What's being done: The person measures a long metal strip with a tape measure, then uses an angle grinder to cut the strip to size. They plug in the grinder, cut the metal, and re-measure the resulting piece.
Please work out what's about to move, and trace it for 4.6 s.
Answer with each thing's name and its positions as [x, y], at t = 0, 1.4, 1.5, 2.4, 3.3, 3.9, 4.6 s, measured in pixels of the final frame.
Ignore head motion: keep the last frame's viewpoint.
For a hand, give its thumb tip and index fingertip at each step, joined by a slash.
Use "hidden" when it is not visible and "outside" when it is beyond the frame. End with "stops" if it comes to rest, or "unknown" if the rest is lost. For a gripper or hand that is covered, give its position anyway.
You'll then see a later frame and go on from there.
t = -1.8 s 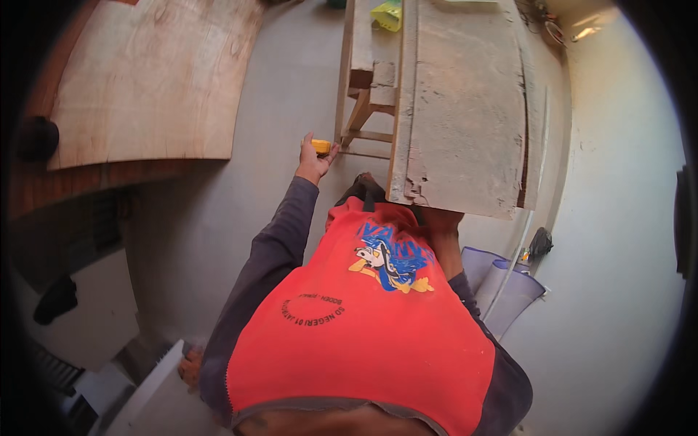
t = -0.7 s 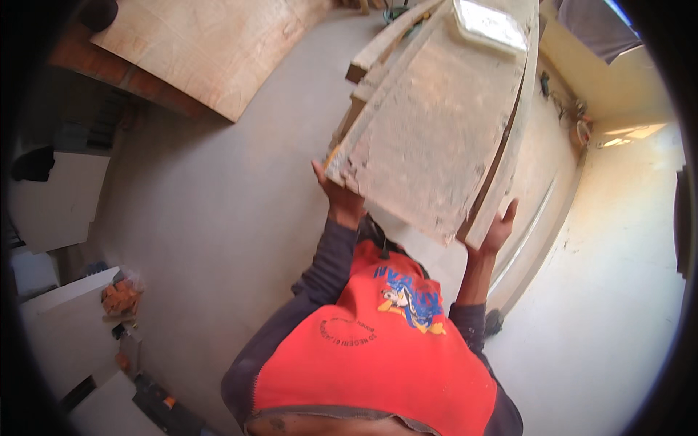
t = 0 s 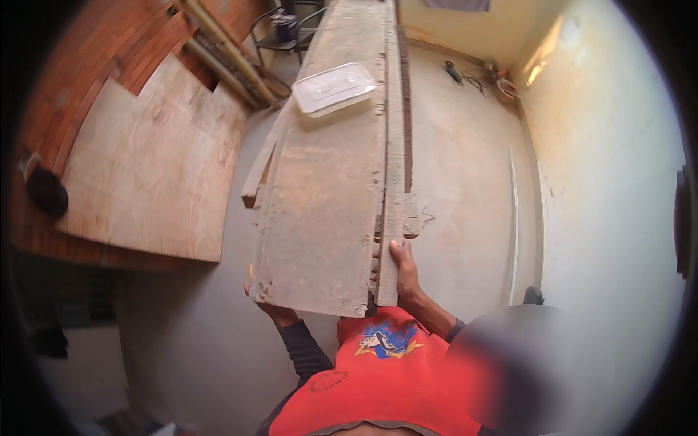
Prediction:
yellow tape measure: [251, 270] [437, 229] [461, 194] [522, 111] [499, 125] [502, 119] [502, 119]
wooden trestle bench: [333, 163] [238, 75] stops
left hand: [246, 283]/[258, 259] [442, 227]/[437, 225] [463, 191]/[458, 190] [470, 95]/[465, 99] [477, 71]/[475, 70] [486, 81]/[485, 81] [454, 78]/[452, 75]
right hand: [393, 242]/[389, 238] [511, 198]/[505, 200] [511, 187]/[507, 190] [521, 110]/[524, 113] [498, 124]/[503, 125] [498, 96]/[502, 99] [496, 93]/[496, 94]

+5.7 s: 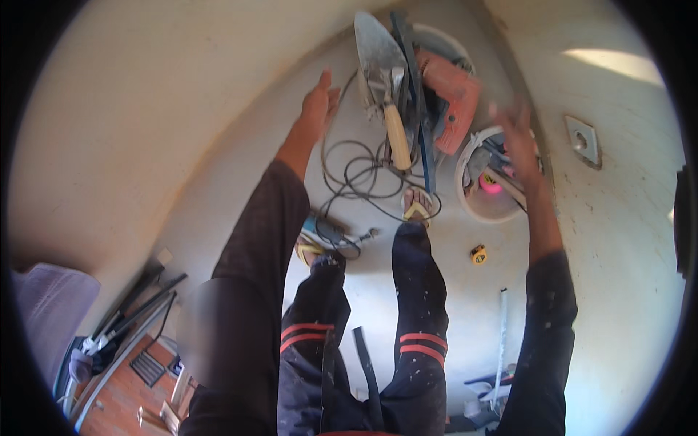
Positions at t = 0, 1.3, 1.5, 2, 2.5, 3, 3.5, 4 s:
bucket with orange drill and trowel: [420, 87] [247, 310] [203, 316] [187, 291] [198, 263] [197, 263] [190, 256] [183, 248]
left hand: [331, 71]/[334, 84] [231, 318]/[241, 318] [201, 326]/[214, 327] [185, 301]/[196, 301] [190, 272]/[199, 272] [190, 270]/[198, 268] [251, 288]/[254, 283] [296, 224]/[292, 216]
right hand: [492, 111]/[517, 99] [235, 320]/[263, 278] [178, 311]/[197, 280] [159, 283]/[169, 266] [169, 251]/[178, 237] [179, 247]/[178, 231] [390, 326]/[407, 318] [489, 268]/[487, 262]

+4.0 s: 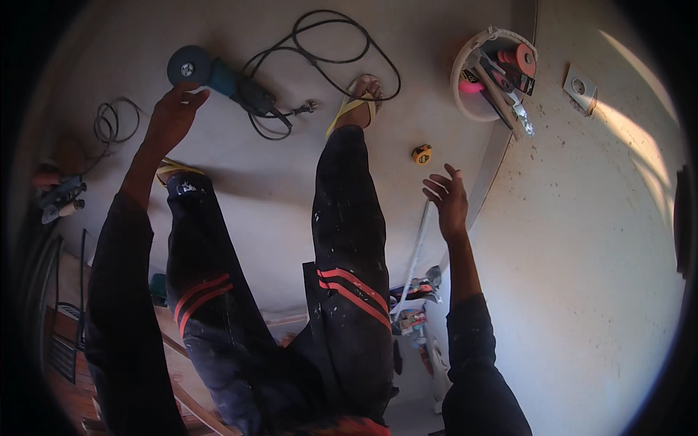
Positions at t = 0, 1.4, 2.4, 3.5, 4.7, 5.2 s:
bucket with hand tools and pink ball: [493, 74] [176, 37] [69, 98] stops
left hand: [201, 98]/[194, 89] [100, 16]/[111, 32] [87, 153]/[72, 152] unknown
right hand: [457, 171]/[442, 165] outside [137, 96]/[149, 76] [61, 317]/[30, 283] [373, 290]/[402, 265] [404, 304]/[404, 301]

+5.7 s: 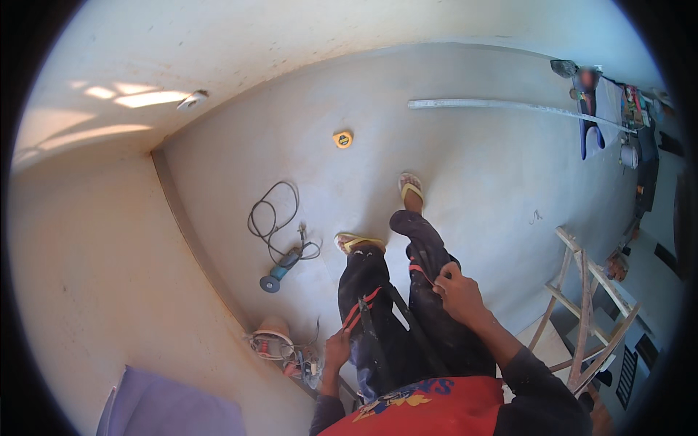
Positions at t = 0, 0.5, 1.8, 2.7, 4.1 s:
yellow tape measure: [342, 140] [342, 140] [423, 128] [423, 123] [424, 129]
long silver metal strip: [534, 107] [534, 107] [513, 108] [498, 121] [503, 136]
left hand: [348, 330]/[347, 328] [333, 161]/[322, 145] [425, 110]/[424, 114] [429, 107]/[424, 111] [426, 112]/[424, 119]
right hand: [436, 292]/[440, 290] [493, 190]/[497, 184] [498, 95]/[495, 97] [544, 130]/[538, 124] [541, 148]/[535, 143]

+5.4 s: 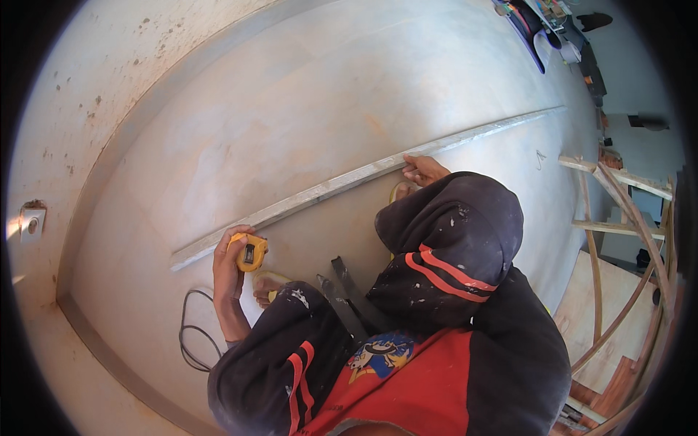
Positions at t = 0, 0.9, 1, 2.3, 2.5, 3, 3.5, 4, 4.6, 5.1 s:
yellow tape measure: [250, 252] [296, 232] [295, 232] [313, 267] [279, 247] [264, 255] [229, 276] [184, 298] [177, 292] [169, 291]
long silver metal strip: [395, 162] [348, 195] stops
left hand: [242, 237]/[250, 229] [309, 240]/[296, 218] [308, 238]/[294, 217] [322, 243]/[329, 246] [293, 241]/[292, 241] [274, 250]/[269, 247] [237, 273]/[233, 273] [190, 296]/[188, 296] [183, 288]/[182, 288] [175, 288]/[174, 288]
right hand: [406, 158]/[407, 171] [310, 229]/[299, 224] [310, 227]/[298, 222] [324, 127]/[310, 131] [323, 136]/[310, 144] [326, 160]/[331, 158] [387, 147]/[385, 146] [457, 135]/[452, 131] [453, 146]/[450, 144] [437, 139]/[434, 137]

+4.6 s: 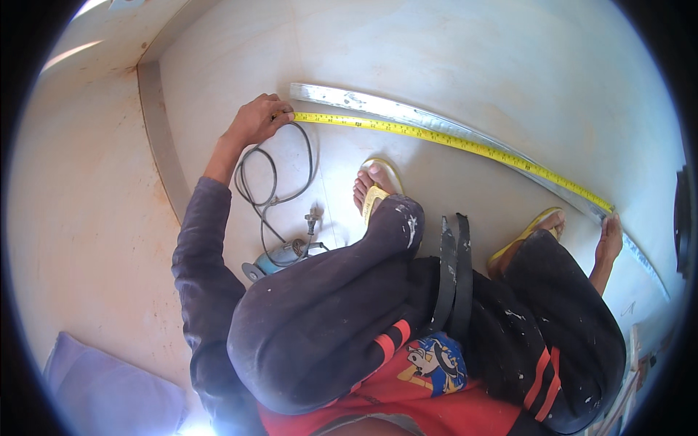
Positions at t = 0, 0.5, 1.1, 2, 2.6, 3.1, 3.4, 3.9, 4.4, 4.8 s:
yellow tape measure: [280, 116] [271, 110] [284, 94] [340, 99] [325, 99] [327, 100] [328, 100] [332, 96] [337, 103] [334, 108]
long silver metal strip: [513, 155] [513, 155] [527, 157] [561, 174] [535, 166] [533, 172] [528, 171] [528, 175] [529, 178] [524, 187]
left hand: [289, 116]/[288, 114] [280, 111]/[279, 109] [294, 94]/[295, 91] [353, 105]/[349, 101] [336, 103]/[335, 99] [336, 102]/[334, 98] [338, 102]/[335, 98] [343, 97]/[342, 93] [346, 102]/[344, 99] [346, 105]/[344, 103]
right hand: [616, 218]/[615, 213] [614, 199]/[613, 193] [599, 208]/[605, 207] [618, 231]/[619, 228] [612, 225]/[611, 222] [610, 223]/[610, 220] [607, 222]/[607, 219] [608, 221]/[607, 218] [609, 224]/[608, 221] [607, 233]/[606, 230]

